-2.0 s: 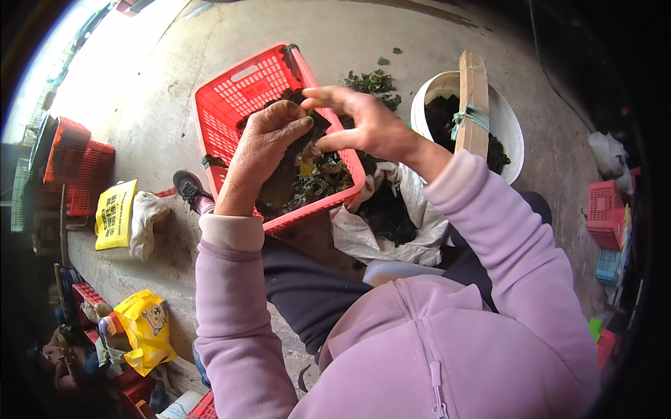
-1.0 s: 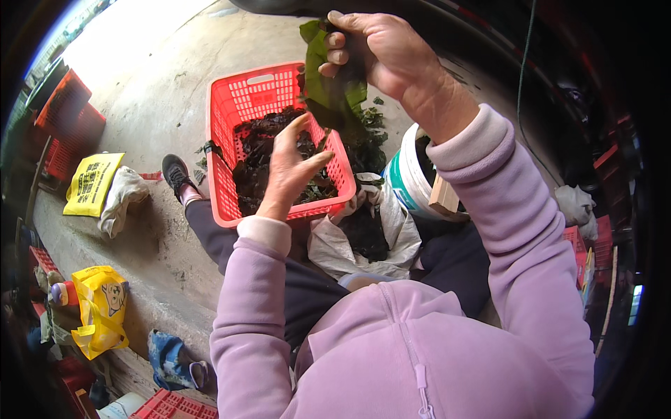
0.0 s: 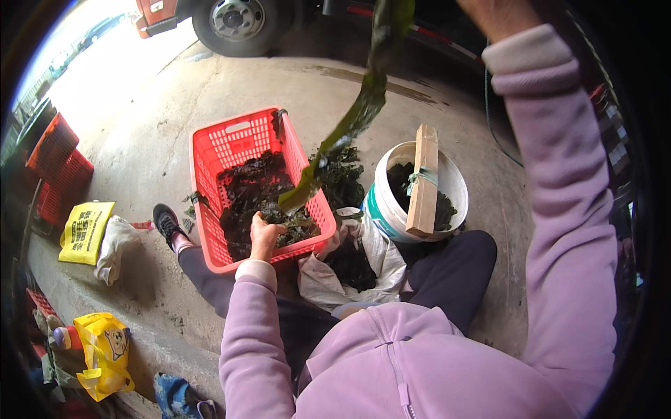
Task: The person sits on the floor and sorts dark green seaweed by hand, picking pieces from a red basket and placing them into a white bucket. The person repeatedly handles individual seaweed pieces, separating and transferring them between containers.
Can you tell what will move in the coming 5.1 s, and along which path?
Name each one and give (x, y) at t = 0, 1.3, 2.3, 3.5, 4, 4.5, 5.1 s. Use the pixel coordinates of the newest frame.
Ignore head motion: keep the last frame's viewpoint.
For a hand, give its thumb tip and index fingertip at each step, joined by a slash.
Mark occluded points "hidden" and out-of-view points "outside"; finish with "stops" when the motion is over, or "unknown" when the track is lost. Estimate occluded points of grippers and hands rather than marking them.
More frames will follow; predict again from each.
long dark green seaweed strip: (362, 110) (367, 201) (343, 207) (373, 226) (356, 208) (363, 221) (343, 221)
left hand: (284, 221)/(264, 210) (363, 204)/(364, 203) (338, 200)/(338, 203) (344, 232)/(342, 226) (323, 213)/(322, 214) (330, 233)/(337, 223) (314, 225)/(311, 217)

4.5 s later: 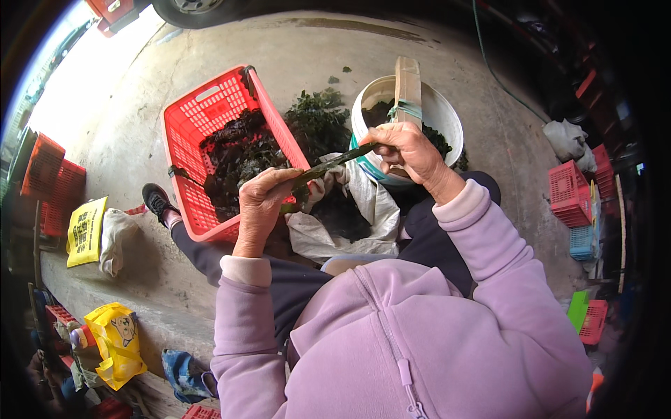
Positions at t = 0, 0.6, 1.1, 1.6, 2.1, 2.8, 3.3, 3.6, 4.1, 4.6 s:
long dark green seaweed strip: (327, 164) (305, 167) (320, 166) (377, 183) (374, 188) (368, 190) (369, 190) (368, 186) (368, 178) (396, 173)
left hand: (293, 183)/(298, 171) (281, 177)/(277, 169) (283, 162)/(295, 150) (377, 201)/(385, 200) (360, 191)/(372, 166) (362, 192)/(354, 171) (356, 192)/(350, 192) (357, 188)/(350, 188) (338, 181)/(342, 195) (383, 168)/(382, 175)
right hand: (373, 132)/(363, 143) (319, 139)/(323, 147) (354, 165)/(351, 170) (375, 169)/(372, 173) (381, 176)/(371, 181) (379, 185)/(374, 190) (377, 181)/(370, 187) (376, 187)/(370, 183) (387, 181)/(387, 179) (404, 177)/(402, 172)

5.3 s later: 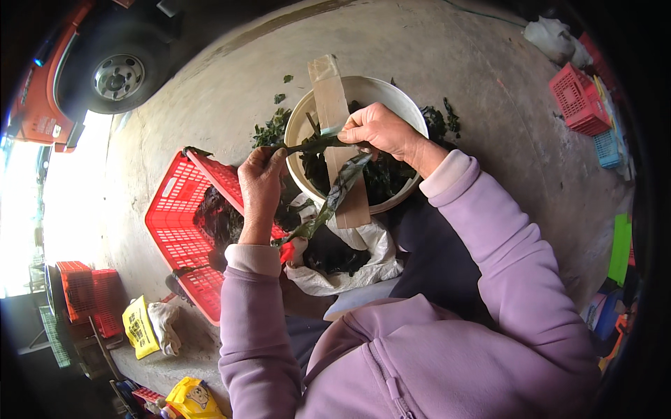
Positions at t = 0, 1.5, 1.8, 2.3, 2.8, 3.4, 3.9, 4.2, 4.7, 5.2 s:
long dark green seaweed strip: (341, 168) (309, 239) (321, 248) (308, 273) (314, 251) (303, 253) (271, 264) (254, 307) (283, 280) (291, 252)
left hand: (281, 149)/(283, 157) (276, 253)/(292, 235) (290, 256)/(295, 252) (279, 258)/(278, 248) (290, 271)/(292, 258) (291, 261)/(288, 255) (272, 257)/(266, 256) (261, 307)/(323, 274) (275, 287)/(274, 262) (255, 259)/(262, 256)
right hand: (340, 135)/(349, 142) (332, 219)/(320, 225) (323, 229)/(317, 231) (314, 253)/(302, 253) (347, 213)/(336, 210) (348, 209)/(335, 217) (264, 255)/(254, 246) (240, 279)/(236, 268) (317, 234)/(306, 233) (329, 235)/(324, 233)

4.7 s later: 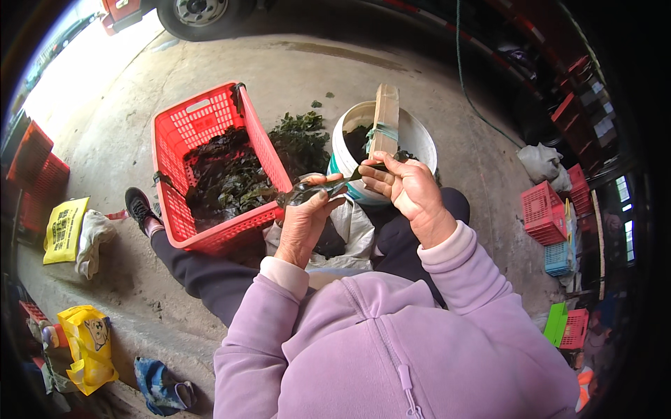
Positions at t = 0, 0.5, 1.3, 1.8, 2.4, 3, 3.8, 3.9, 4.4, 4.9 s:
long dark green seaweed strip: (327, 189) (334, 177) (349, 193) (334, 200) (337, 205) (346, 199) (362, 212) (362, 214) (384, 180) (370, 130)
left hand: (320, 190)/(323, 174) (293, 173)/(303, 172) (336, 198)/(341, 184) (328, 204)/(328, 197) (335, 209)/(333, 208) (340, 195)/(335, 193) (377, 203)/(372, 180) (370, 204)/(367, 194) (365, 179)/(355, 190) (346, 121)/(339, 124)
right hand: (388, 154)/(374, 155) (376, 174)/(369, 174) (353, 177)/(348, 184) (344, 195)/(347, 199) (345, 204)/(340, 204) (355, 194)/(363, 204) (366, 194)/(364, 200) (371, 195)/(368, 198) (404, 174)/(405, 177) (386, 125)/(389, 131)

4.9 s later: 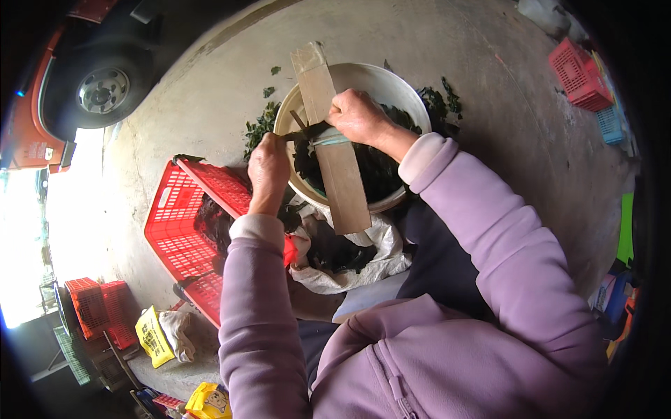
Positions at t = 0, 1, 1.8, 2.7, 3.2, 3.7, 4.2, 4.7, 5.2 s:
long dark green seaweed strip: (315, 130) (279, 300) (342, 263) (343, 302) (331, 271) (320, 250) (326, 201) (305, 133) (327, 105)
left hand: (281, 140)/(278, 146) (313, 296)/(359, 253) (338, 273)/(339, 260) (333, 301)/(322, 277) (319, 270)/(317, 263) (259, 270)/(267, 268) (308, 220)/(307, 210) (270, 154)/(266, 157) (292, 144)/(284, 148)
right hand: (328, 113)/(339, 116) (257, 242)/(235, 255) (327, 252)/(313, 252) (342, 289)/(363, 294) (333, 257)/(332, 265) (354, 227)/(365, 235) (356, 186)/(361, 181) (328, 131)/(340, 128) (333, 108)/(339, 117)

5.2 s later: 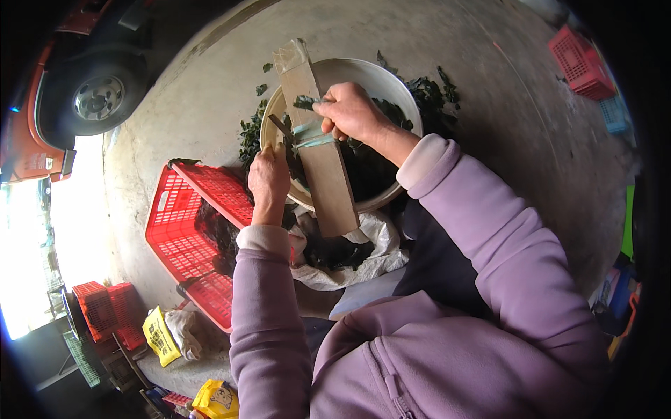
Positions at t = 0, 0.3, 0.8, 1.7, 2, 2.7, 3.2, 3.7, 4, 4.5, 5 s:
long dark green seaweed strip: (310, 105) (327, 132) (324, 226) (284, 237) (289, 232) (282, 243) (286, 253) (289, 238) (289, 244) (285, 230) (276, 238)
left hand: (280, 146)/(273, 149) (340, 176)/(337, 158) (320, 249)/(328, 253) (281, 262)/(270, 269) (299, 258)/(284, 265) (268, 257)/(264, 255) (271, 249)/(269, 243) (281, 256)/(272, 257) (273, 255)/(282, 253) (292, 265)/(317, 278) (252, 252)/(257, 235)
right hand: (316, 107)/(324, 116) (322, 109)/(314, 124) (343, 140)/(342, 164) (294, 191)/(283, 202) (299, 183)/(279, 198) (294, 193)/(281, 207) (288, 204)/(276, 215) (290, 223)/(286, 214) (293, 214)/(295, 226) (297, 201)/(290, 209) (308, 211)/(297, 215)

